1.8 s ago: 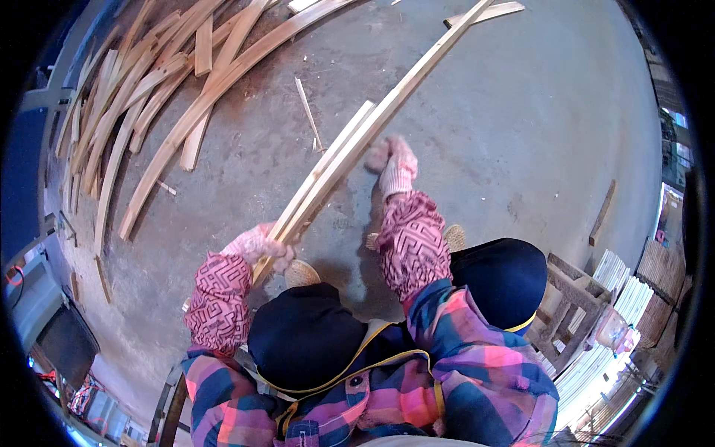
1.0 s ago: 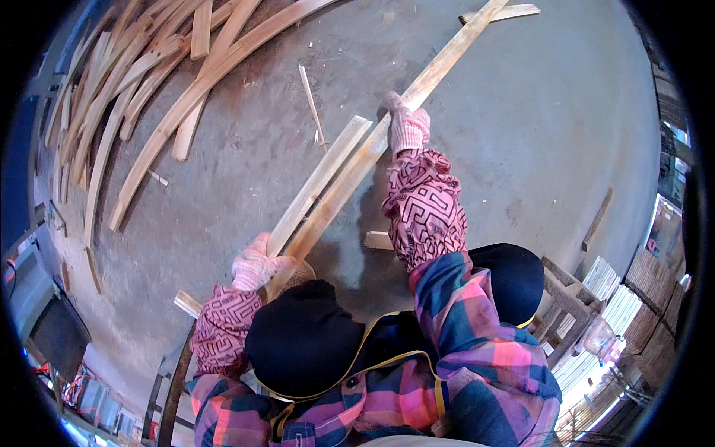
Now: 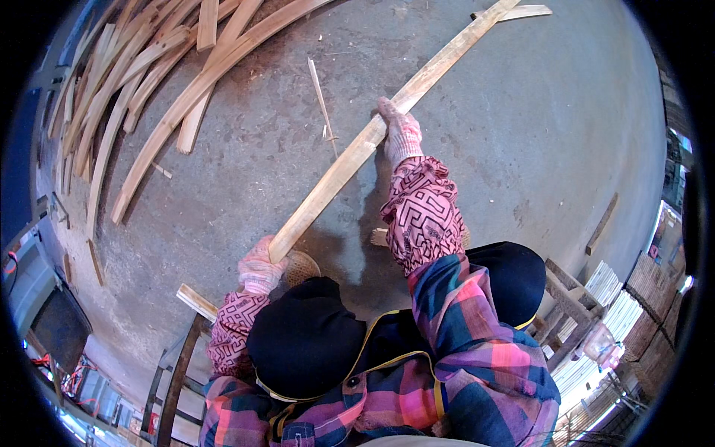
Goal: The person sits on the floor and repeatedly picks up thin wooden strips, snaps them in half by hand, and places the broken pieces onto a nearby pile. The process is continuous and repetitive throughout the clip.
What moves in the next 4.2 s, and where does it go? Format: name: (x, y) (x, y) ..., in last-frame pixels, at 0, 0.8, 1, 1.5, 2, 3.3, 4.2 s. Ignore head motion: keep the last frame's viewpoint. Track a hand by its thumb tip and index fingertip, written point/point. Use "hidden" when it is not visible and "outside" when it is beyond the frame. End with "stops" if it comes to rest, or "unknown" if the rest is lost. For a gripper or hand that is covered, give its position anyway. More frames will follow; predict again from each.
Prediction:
bundle of short wooden strips: (313, 203) (320, 206) (329, 199) (299, 210) (292, 207) (327, 176) (312, 111)
pale finger-jointed wooden strip: (382, 123) (410, 102) (412, 114) (481, 62) (463, 75) (449, 92) (388, 104)
left hand: (287, 261)/(272, 240) (287, 259)/(277, 256) (283, 251)/(277, 242) (269, 279)/(265, 273) (270, 282)/(257, 270) (307, 275)/(308, 252) (286, 194)/(278, 169)
right hand: (385, 101)/(383, 108) (405, 94)/(423, 98) (410, 89)/(414, 99) (424, 82)/(427, 94) (395, 104)/(401, 112) (366, 114)/(358, 114) (283, 213)/(284, 202)

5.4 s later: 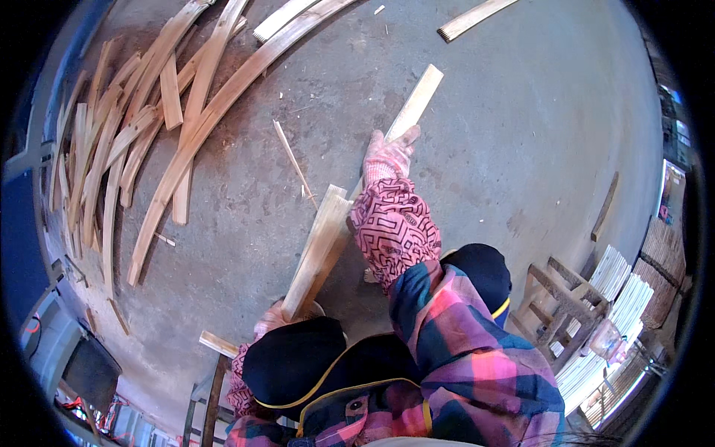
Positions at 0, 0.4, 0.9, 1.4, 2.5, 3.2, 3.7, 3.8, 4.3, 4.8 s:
bundle of short wooden strips: (317, 248) (287, 249) (293, 261) (260, 292) (255, 388) (261, 377) (287, 374) (289, 373) (263, 358) (260, 365)
pale finger-jointed wooden strip: (374, 170) (341, 177) (382, 78) (347, 127) (347, 127) (347, 127) (347, 127) (347, 127) (337, 110) (233, 240)
left hand: (298, 317)/(285, 308) (271, 338)/(253, 324) (298, 331)/(279, 324) (296, 316)/(294, 310) (288, 350)/(268, 333) (301, 334)/(267, 324) (305, 348)/(290, 349) (306, 350)/(293, 351) (286, 362)/(266, 369) (278, 356)/(258, 363)
right hand: (377, 136)/(421, 133) (364, 132)/(405, 128) (362, 112)/(393, 94) (264, 260)/(262, 248) (250, 264)/(245, 263) (258, 320)/(259, 305) (315, 214)/(314, 196) (328, 193)/(329, 174) (348, 165)/(364, 146) (285, 276)/(273, 266)

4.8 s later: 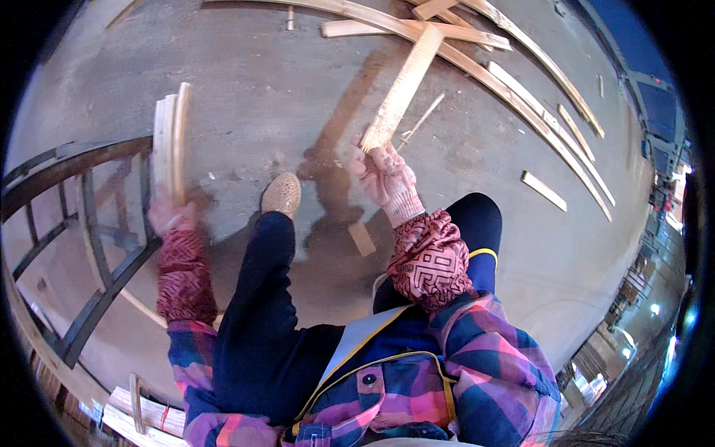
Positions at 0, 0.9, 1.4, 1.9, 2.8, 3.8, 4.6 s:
bundle of short wooden strips: (177, 184) (196, 103) stops
pale finger-jointed wooden strip: (403, 89) (289, 67) hidden hidden hidden hidden hidden
long knotty wooden strip: (480, 74) (480, 74) (480, 74) (480, 74) (480, 74) (450, 59) (489, 197)
left hand: (192, 201)/(167, 184) (285, 93)/(289, 73) (55, 185)/(53, 171) unknown
right hand: (383, 146)/(369, 132) (327, 164)/(300, 172) (284, 201)/(277, 165) (360, 176)/(358, 155) (351, 187)/(347, 170) (381, 175)/(384, 171) (504, 196)/(502, 201)

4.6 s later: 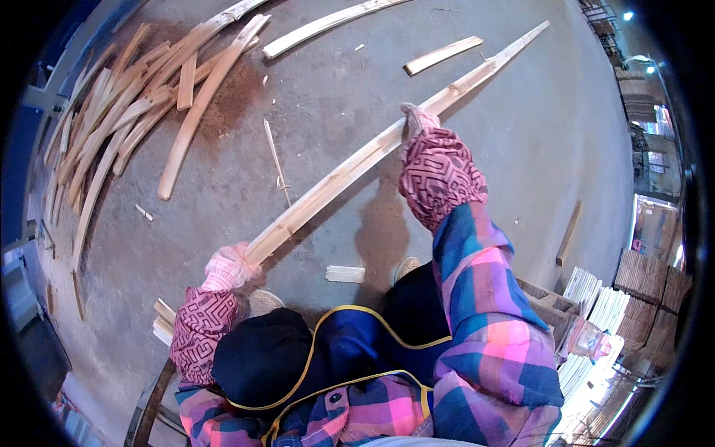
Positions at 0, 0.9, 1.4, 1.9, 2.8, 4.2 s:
long knotty wooden strip: (402, 129) (412, 125) (429, 136) (444, 128) (404, 130) (448, 166)
bundle of snapped wooden strips: hidden hidden (339, 158) (330, 197) (301, 233) (311, 272)
left hand: (264, 273)/(256, 257) (259, 285)/(245, 278) (295, 238)/(288, 218) (274, 264)/(262, 244) (234, 292)/(226, 273) (241, 298)/(237, 286)
right hand: (410, 112)/(416, 115) (385, 145)/(402, 153) (316, 217)/(310, 222) (402, 154)/(393, 151) (381, 123)/(376, 128) (406, 163)/(407, 170)

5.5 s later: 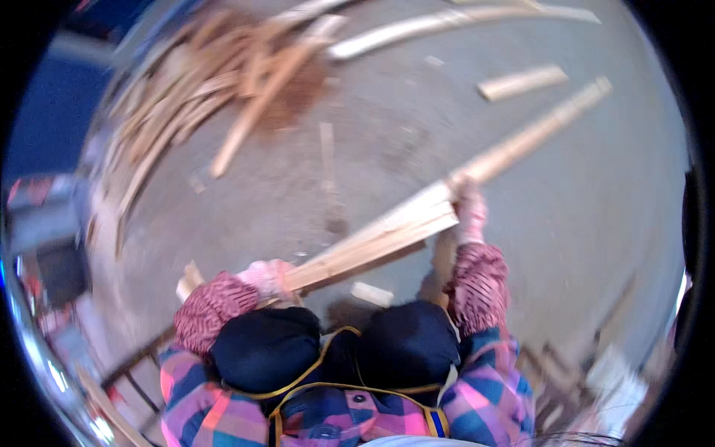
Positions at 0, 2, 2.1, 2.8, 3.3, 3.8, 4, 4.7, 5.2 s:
long knotty wooden strip: (503, 154) (534, 156) (534, 156) (574, 157) (498, 177) (486, 169) (488, 150) (563, 173) (464, 200)
bundle of snapped wooden strips: (363, 250) (258, 136) (266, 140) (305, 114) (375, 196) (336, 221) (340, 224) (328, 246) (392, 161)
left hand: (295, 290)/(289, 274) (272, 191)/(270, 167) (280, 192)/(281, 168) (258, 200)/(255, 184) (312, 269)/(319, 232) (294, 299)/(285, 278) (291, 302)/(280, 286) (254, 283)/(250, 270) (342, 231)/(338, 208)
right hand: (446, 172)/(444, 178) (337, 227)/(342, 215) (321, 230)/(327, 218) (455, 182)/(470, 194) (352, 256)/(350, 262) (435, 163)/(472, 175) (438, 168)/(467, 176) (490, 199)/(488, 190) (325, 256)/(321, 261)

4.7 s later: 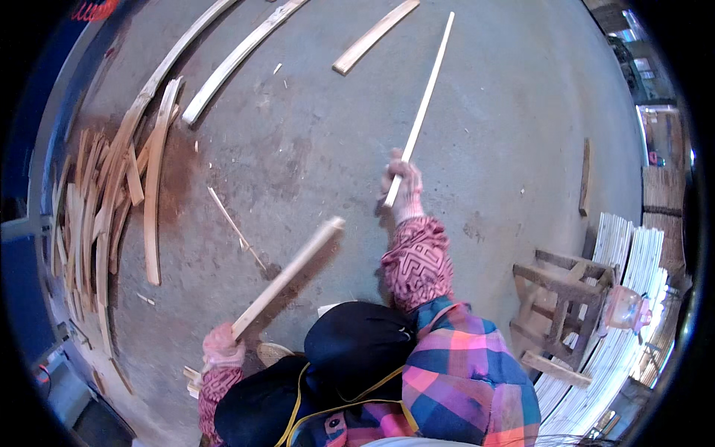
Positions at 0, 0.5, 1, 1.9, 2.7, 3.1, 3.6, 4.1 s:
long knotty wooden strip: (420, 114) (349, 191) (325, 190) hidden hidden hidden hidden hidden
bundle of snapped wooden strips: (285, 279) (286, 185) (297, 212) (218, 163) (202, 199) (221, 223) (193, 236) (198, 296)
left hand: (242, 341)/(232, 332) (274, 267)/(265, 249) (262, 285)/(248, 251) (197, 308)/(167, 287) (182, 307)/(173, 293) (198, 301)/(183, 274) (218, 316)/(174, 269) (209, 275)/(178, 251)
right hand: (397, 164)/(394, 156) (282, 291)/(284, 296) (282, 279)/(279, 276) (201, 252)/(194, 215) (231, 244)/(231, 155) (237, 318)/(206, 207) (181, 341)/(144, 215) (310, 39)/(267, 51)

